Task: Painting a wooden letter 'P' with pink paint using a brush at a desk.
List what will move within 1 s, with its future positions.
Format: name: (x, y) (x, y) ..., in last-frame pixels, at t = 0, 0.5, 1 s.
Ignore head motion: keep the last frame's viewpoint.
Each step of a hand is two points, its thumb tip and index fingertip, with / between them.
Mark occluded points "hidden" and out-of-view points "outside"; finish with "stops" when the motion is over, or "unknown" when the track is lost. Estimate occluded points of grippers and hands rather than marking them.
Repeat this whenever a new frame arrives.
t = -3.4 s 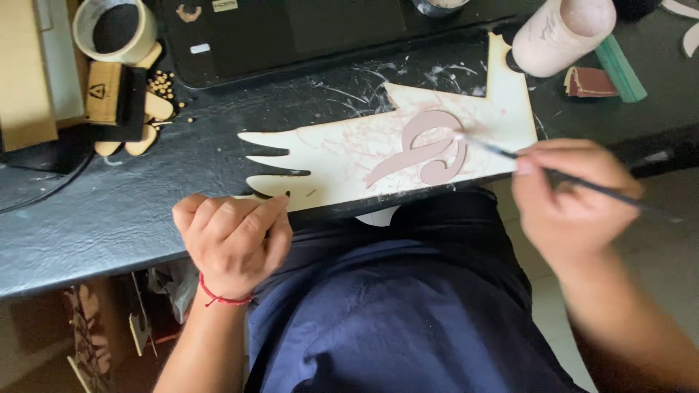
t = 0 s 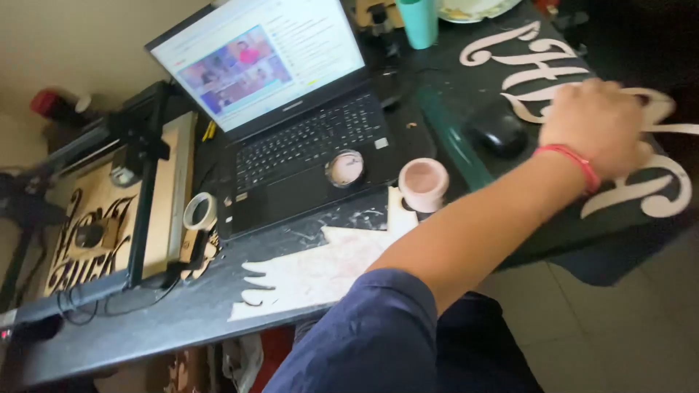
wooden letter R: (650, 115) (355, 259) (289, 289)
left hand: (640, 141)/(619, 120) (339, 289)/(337, 258) (279, 309)/(274, 284)

